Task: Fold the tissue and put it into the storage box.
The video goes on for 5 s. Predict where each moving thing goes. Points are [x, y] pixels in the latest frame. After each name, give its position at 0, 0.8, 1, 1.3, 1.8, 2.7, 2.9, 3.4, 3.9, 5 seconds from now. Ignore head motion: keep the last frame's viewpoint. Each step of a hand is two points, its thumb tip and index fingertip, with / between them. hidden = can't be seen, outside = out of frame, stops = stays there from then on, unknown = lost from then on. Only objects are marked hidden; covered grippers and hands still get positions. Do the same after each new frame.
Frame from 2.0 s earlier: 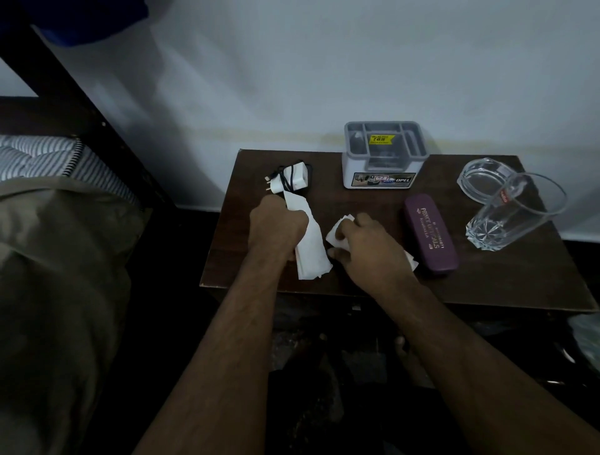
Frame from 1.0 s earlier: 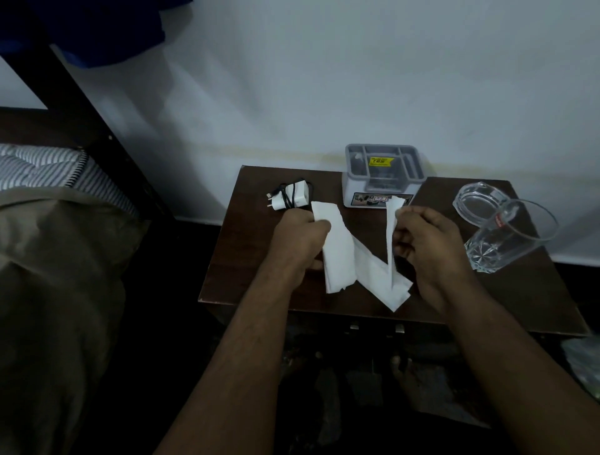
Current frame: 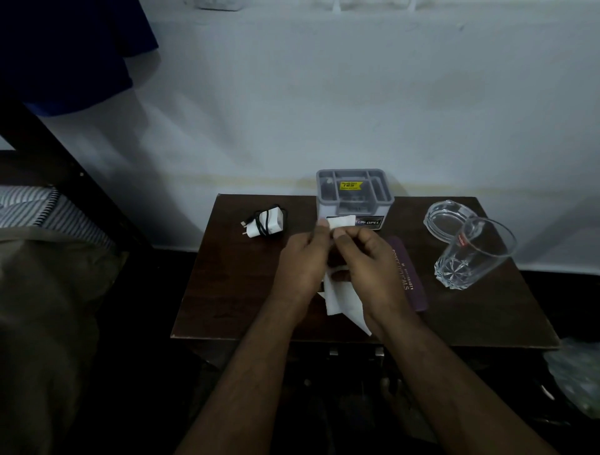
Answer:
white folded tissue stack: [333, 263] [278, 253] [275, 255] [279, 260] [303, 271] [312, 265] [322, 260] [351, 196] [352, 155] [326, 165]
white folded tissue: [350, 302] [324, 281] [322, 279] [319, 276] [314, 282] hidden hidden hidden hidden hidden
left hand: [324, 216]/[342, 250] [264, 223]/[260, 249] [261, 226]/[255, 251] [263, 230]/[264, 255] [293, 233]/[292, 260] [312, 216]/[319, 233] [313, 204]/[328, 226] [333, 191]/[320, 178] [296, 156]/[336, 156] [288, 156]/[330, 157]
right hand: [339, 234]/[331, 237] [319, 290]/[327, 281] [324, 284]/[327, 278] [321, 254]/[320, 257] [311, 250]/[310, 252] [318, 247]/[326, 236] [312, 255]/[308, 244] [355, 189]/[359, 188] [349, 164]/[358, 163] [324, 178]/[329, 172]

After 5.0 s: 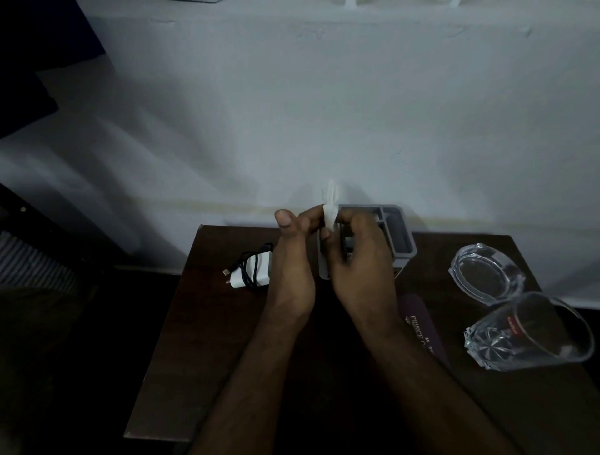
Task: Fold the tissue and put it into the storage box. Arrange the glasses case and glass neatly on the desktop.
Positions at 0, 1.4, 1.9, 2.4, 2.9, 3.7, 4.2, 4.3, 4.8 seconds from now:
white folded tissue stack: [331, 208] [321, 221] stops
purple glasses case: [422, 331] hidden [413, 334] [353, 338] [337, 360] [349, 368] stops
clear drinking glass: [526, 332] [526, 332] [526, 332] [526, 332] [526, 332] [540, 338] [508, 301] [518, 281] [511, 253]
left hand: [280, 208]/[336, 204] [317, 269]/[326, 265] [365, 329]/[359, 325] [344, 380]/[346, 300] [342, 401]/[321, 328] [495, 360]/[497, 306] [485, 333]/[524, 296] [490, 313]/[521, 269] [497, 291]/[510, 236]
right hand: [328, 228]/[334, 217] [368, 284]/[368, 258] [389, 352]/[420, 308] [359, 369]/[360, 310] [343, 390]/[335, 308] [506, 339]/outside [502, 343]/[554, 294] [512, 316]/[565, 269] [502, 275]/[552, 235]

